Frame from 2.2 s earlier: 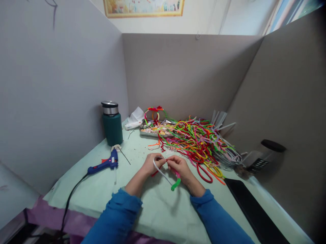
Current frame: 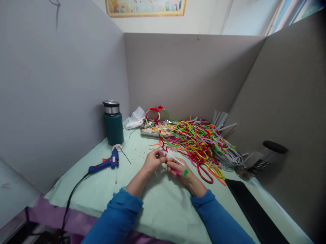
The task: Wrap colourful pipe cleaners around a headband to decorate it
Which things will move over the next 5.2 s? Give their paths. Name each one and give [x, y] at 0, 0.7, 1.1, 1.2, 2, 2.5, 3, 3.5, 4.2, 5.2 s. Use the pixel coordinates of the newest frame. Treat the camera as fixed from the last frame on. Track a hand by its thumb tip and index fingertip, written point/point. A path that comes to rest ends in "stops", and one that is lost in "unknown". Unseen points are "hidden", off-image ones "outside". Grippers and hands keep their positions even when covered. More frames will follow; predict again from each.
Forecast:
headband with pink and green wrapping: [174, 165] [174, 166] [171, 170] [170, 172] [182, 164] [188, 162] [181, 164] [168, 170] [184, 160] [183, 160]
dark red pipe cleaner: [166, 155] [166, 157] [167, 159] [166, 159] [166, 161] [169, 164] [169, 155] [165, 153] [171, 152] [169, 151]
left hand: [167, 158]/[164, 158] [168, 159]/[169, 159] [167, 159]/[168, 159] [167, 159]/[168, 159] [167, 156]/[168, 154] [172, 163]/[171, 160] [171, 160]/[166, 160] [168, 159]/[165, 159] [158, 151]/[161, 149] [155, 150]/[160, 149]
right hand: [167, 162]/[168, 164] [171, 161]/[171, 163] [170, 161]/[169, 162] [169, 161]/[169, 162] [174, 159]/[171, 158] [174, 164]/[171, 163] [170, 162]/[169, 162] [167, 162]/[167, 162] [173, 158]/[173, 158] [172, 159]/[171, 160]

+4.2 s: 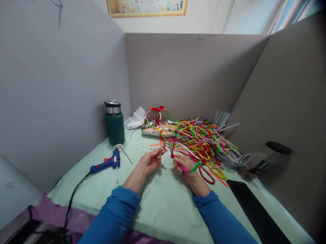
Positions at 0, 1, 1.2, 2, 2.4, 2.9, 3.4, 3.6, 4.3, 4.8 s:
headband with pink and green wrapping: [186, 161] [185, 160] [185, 160] [189, 157] [189, 160] [187, 159] [189, 159] [185, 158] [179, 158] [187, 156]
dark red pipe cleaner: [172, 152] [171, 152] [171, 152] [171, 155] [171, 158] [168, 159] [167, 156] [166, 155] [166, 156] [169, 155]
left hand: [160, 151]/[162, 149] [157, 150]/[161, 149] [158, 150]/[163, 149] [168, 158]/[170, 153] [169, 159]/[169, 162] [171, 157]/[167, 161] [171, 157]/[168, 159] [171, 157]/[168, 159] [168, 158]/[167, 158] [171, 156]/[170, 155]
right hand: [175, 158]/[174, 159] [174, 159]/[173, 160] [174, 159]/[173, 160] [173, 163]/[174, 165] [174, 167]/[174, 170] [173, 164]/[172, 166] [174, 162]/[175, 165] [173, 160]/[171, 159] [171, 160]/[170, 157] [174, 161]/[171, 158]

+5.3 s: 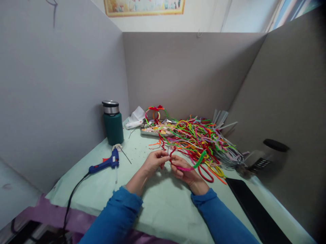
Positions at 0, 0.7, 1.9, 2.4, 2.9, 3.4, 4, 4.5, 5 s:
headband with pink and green wrapping: [186, 156] [175, 159] [190, 155] [191, 159] [178, 160] [176, 160] [183, 158] [169, 168] [167, 170]
dark red pipe cleaner: [171, 155] [168, 156] [169, 156] [172, 163] [167, 155] [166, 155] [170, 159] stops
left hand: [171, 157]/[169, 157] [168, 157]/[169, 157] [169, 158]/[170, 154] [172, 164]/[172, 163] [169, 157]/[165, 157] [169, 158]/[166, 155] [170, 159]/[171, 158] [165, 156]/[166, 157] [166, 157]/[165, 159]

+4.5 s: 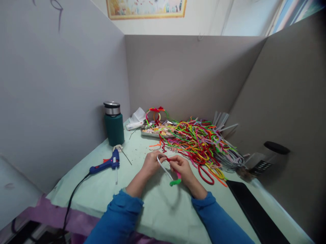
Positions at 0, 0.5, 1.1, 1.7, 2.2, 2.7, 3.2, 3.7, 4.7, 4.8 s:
headband with pink and green wrapping: [169, 169] [167, 172] [188, 158] [189, 159] [170, 165] [176, 160] [169, 167] [165, 171] [187, 158] [188, 158]
dark red pipe cleaner: [168, 159] [168, 159] [170, 162] [172, 165] [166, 161] [167, 161] [168, 160] [167, 161] [171, 162] [171, 162]
left hand: [165, 158]/[167, 159] [166, 158]/[165, 160] [170, 161]/[172, 158] [171, 162]/[170, 162] [166, 158]/[163, 160] [168, 160]/[169, 158] [165, 159]/[166, 159] [165, 159]/[164, 163] [170, 160]/[169, 159] [170, 160]/[169, 160]
right hand: [169, 162]/[170, 161] [170, 161]/[170, 161] [174, 164]/[168, 162] [175, 166]/[169, 164] [167, 164]/[165, 163] [170, 164]/[167, 163] [170, 163]/[167, 162] [169, 163]/[166, 162] [174, 164]/[171, 162] [174, 164]/[170, 163]

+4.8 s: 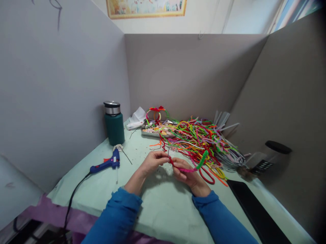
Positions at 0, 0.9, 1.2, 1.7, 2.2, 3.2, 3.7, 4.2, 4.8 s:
headband with pink and green wrapping: [188, 157] [170, 164] [179, 159] [180, 159] [167, 168] [162, 169] [187, 156] [189, 156] [185, 156]
left hand: [170, 160]/[170, 159] [167, 157]/[164, 158] [169, 158]/[165, 154] [169, 159]/[169, 156] [166, 157]/[166, 158] [166, 155]/[163, 159] [169, 156]/[170, 156] [170, 158]/[170, 160] [169, 155]/[167, 157]
right hand: [174, 164]/[171, 162] [169, 162]/[166, 161] [171, 161]/[169, 161] [172, 162]/[169, 162] [169, 162]/[167, 161] [168, 163]/[166, 161] [173, 162]/[172, 162] [173, 165]/[168, 164] [171, 162]/[168, 163]

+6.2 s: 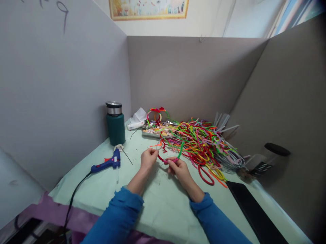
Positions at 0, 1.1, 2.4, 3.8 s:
headband with pink and green wrapping: [171, 150] [172, 163] [165, 166] [169, 182]
dark red pipe cleaner: [162, 160] [160, 169] [154, 171] [155, 176]
left hand: [159, 151]/[157, 155] [160, 150]/[160, 154] [162, 150]/[161, 155] [171, 162]/[169, 166]
right hand: [168, 161]/[166, 162] [184, 158]/[182, 163] [181, 158]/[175, 161] [198, 150]/[195, 151]

